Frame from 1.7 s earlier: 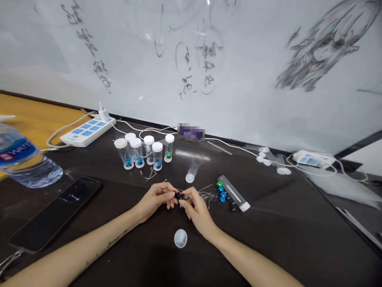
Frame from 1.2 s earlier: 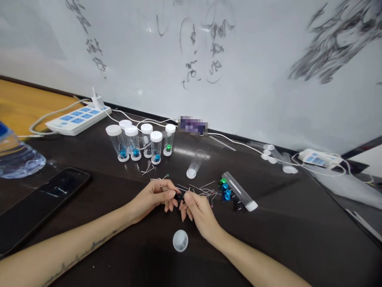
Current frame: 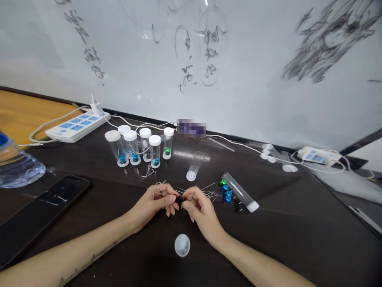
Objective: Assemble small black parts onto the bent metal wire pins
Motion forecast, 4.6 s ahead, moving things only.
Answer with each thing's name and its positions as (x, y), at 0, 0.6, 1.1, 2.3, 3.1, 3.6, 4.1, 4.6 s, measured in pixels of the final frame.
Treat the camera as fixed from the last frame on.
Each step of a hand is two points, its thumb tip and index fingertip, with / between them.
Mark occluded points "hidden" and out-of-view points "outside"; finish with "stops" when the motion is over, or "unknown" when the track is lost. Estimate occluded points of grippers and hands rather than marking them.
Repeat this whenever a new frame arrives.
right hand: (183, 200)/(184, 199) (183, 199)/(183, 197) (181, 202)/(184, 199) (187, 195)/(183, 197) (194, 191)/(185, 198) (195, 191)/(183, 193) (184, 197)/(182, 198) (181, 202)/(185, 202)

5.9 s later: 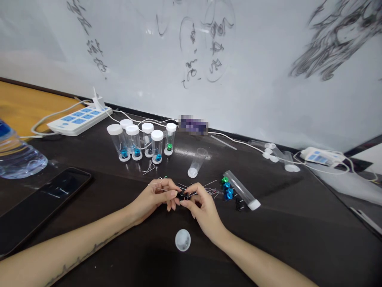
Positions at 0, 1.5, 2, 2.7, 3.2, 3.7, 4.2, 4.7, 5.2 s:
right hand: (182, 199)/(186, 198) (195, 188)/(186, 193) (194, 188)/(185, 195) (186, 194)/(186, 207) (185, 195)/(184, 195) (182, 198)/(185, 198) stops

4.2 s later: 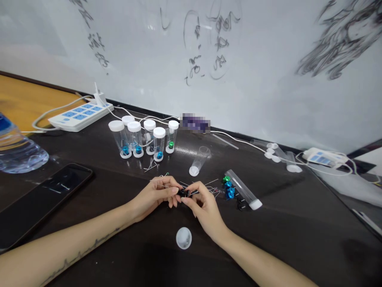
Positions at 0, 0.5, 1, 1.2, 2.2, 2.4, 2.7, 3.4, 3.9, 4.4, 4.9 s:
right hand: (183, 197)/(187, 196) (183, 197)/(187, 198) (183, 197)/(187, 198) (183, 197)/(187, 196) (183, 196)/(187, 197) (185, 195)/(187, 201) (184, 197)/(187, 194) (186, 194)/(187, 204) (183, 197)/(187, 197) stops

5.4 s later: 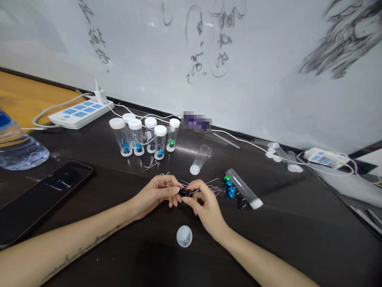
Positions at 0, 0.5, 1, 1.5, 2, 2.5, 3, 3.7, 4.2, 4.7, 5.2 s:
right hand: (184, 196)/(188, 192) (185, 194)/(187, 197) (187, 192)/(188, 203) (184, 196)/(187, 194) (184, 196)/(188, 197) (186, 194)/(188, 203) (187, 192)/(188, 210) (185, 194)/(186, 200) (182, 198)/(185, 195) (186, 192)/(187, 201) (184, 196)/(186, 193)

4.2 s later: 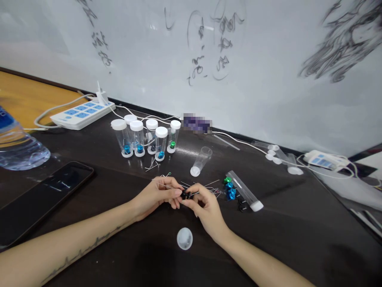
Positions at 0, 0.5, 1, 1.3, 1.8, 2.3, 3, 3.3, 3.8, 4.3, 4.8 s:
right hand: (182, 199)/(186, 197) (187, 194)/(187, 202) (184, 198)/(186, 195) (187, 194)/(187, 200) (185, 197)/(187, 198) (184, 198)/(188, 195) (188, 194)/(188, 206) (184, 198)/(187, 197) (189, 192)/(188, 199) (185, 196)/(188, 195) (187, 194)/(189, 205)

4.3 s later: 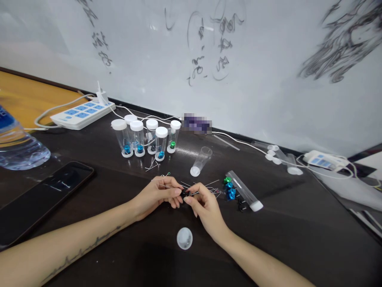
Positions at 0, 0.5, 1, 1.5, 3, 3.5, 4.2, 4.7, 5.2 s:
right hand: (185, 196)/(188, 195) (187, 193)/(189, 204) (188, 193)/(188, 206) (187, 194)/(189, 205) (184, 198)/(187, 201) stops

